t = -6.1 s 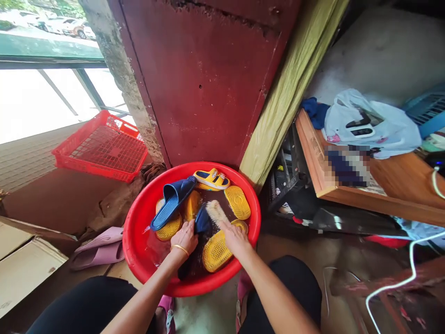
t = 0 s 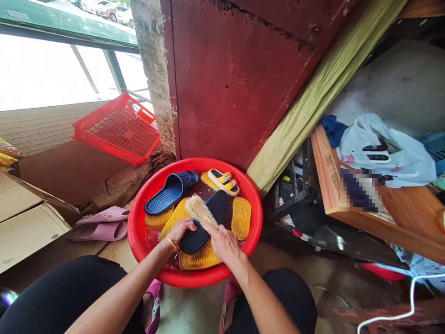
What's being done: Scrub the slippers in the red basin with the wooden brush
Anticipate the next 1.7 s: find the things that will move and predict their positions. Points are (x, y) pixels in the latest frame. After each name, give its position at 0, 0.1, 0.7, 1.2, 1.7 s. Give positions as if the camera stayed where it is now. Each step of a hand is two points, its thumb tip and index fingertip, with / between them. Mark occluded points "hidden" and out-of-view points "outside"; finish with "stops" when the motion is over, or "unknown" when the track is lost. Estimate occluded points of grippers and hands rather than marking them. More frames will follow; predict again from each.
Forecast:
wooden scrub brush: (202, 213) (204, 215) (216, 229) (219, 209) (216, 209)
right hand: (214, 238)/(205, 223) (216, 242)/(206, 227) (234, 250)/(220, 240) (223, 227)/(219, 214) (212, 231)/(220, 209)

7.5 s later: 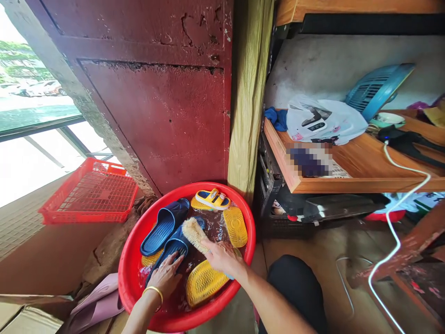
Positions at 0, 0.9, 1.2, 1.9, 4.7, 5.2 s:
wooden scrub brush: (198, 238) (200, 243) (202, 241) (220, 225) (210, 250) (211, 233)
dark blue slipper: (174, 252) (173, 249) (173, 249) (193, 268) (185, 270) (192, 263)
dark blue slipper: (163, 227) (164, 223) (164, 226) (165, 237) stops
left hand: (177, 276)/(184, 258) (176, 213)/(170, 219) unknown
right hand: (209, 255)/(203, 242) (216, 264)/(206, 254) (213, 267)/(205, 253) (227, 240)/(224, 228) (215, 271)/(210, 258) (218, 249)/(215, 236)

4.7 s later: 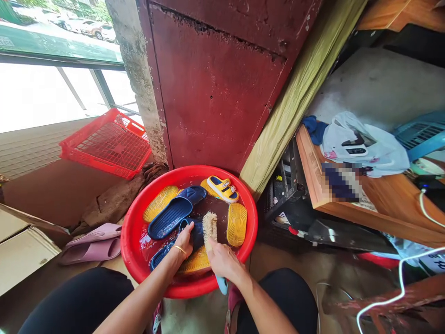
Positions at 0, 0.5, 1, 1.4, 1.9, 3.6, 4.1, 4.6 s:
wooden scrub brush: (211, 235) (214, 219) (220, 218) (225, 219) (192, 222) (190, 228) (197, 222) (200, 225)
dark blue slipper: (179, 245) (189, 240) (187, 248) (186, 232) hidden (201, 240) hidden hidden
left hand: (198, 224)/(201, 222) (200, 223)/(206, 222) (208, 225)/(214, 226) (209, 243)/(203, 245) unknown
right hand: (211, 256)/(208, 242) (218, 237)/(216, 224) (222, 234)/(220, 223) (231, 234)/(226, 223) (206, 245)/(200, 228) (194, 258)/(193, 237) (197, 253)/(199, 230) (202, 250)/(200, 231)

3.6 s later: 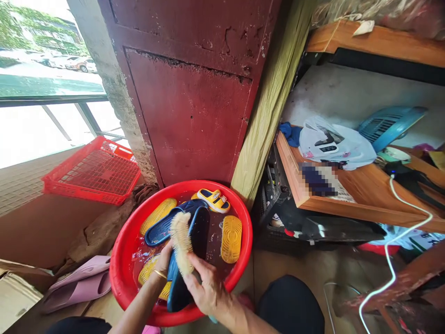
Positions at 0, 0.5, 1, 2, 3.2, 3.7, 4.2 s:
wooden scrub brush: (182, 245) (190, 237) (193, 240) (203, 242) (176, 272) (216, 224) (228, 219)
dark blue slipper: (191, 255) hidden hidden (189, 270) hidden (219, 244) (219, 244)
right hand: (188, 276)/(186, 254) (192, 271)/(192, 245) (198, 266)/(194, 247) (210, 262)/(205, 251) (191, 303)/(182, 279) (219, 244)/(217, 231) (223, 240)/(227, 221)

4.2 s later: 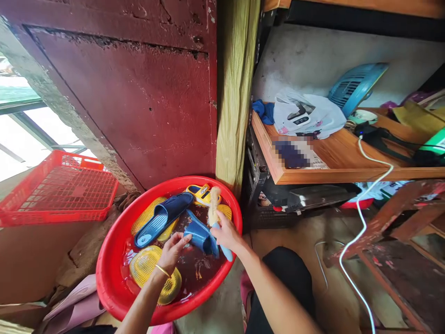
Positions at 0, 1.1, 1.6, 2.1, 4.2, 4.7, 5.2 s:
wooden scrub brush: (214, 210) (200, 222) (186, 244) (191, 241) (188, 239) (215, 215) (230, 203)
dark blue slipper: (200, 235) (174, 237) (164, 251) (163, 251) (164, 242) (170, 236) (170, 236)
yellow slipper: (225, 215) (225, 215) (225, 215) (225, 215) (225, 215) (225, 215) (220, 229)
left hand: (193, 236)/(187, 240) (190, 244)/(184, 242) (191, 253)/(192, 255) (192, 248)/(196, 239) (187, 241)/(187, 243) (195, 228)/(187, 224) (219, 235)/(209, 222)
right hand: (212, 231)/(214, 212) (206, 244)/(203, 229) (197, 263)/(191, 251) (199, 263)/(194, 250) (198, 264)/(193, 252) (224, 234)/(218, 220) (233, 221)/(230, 211)

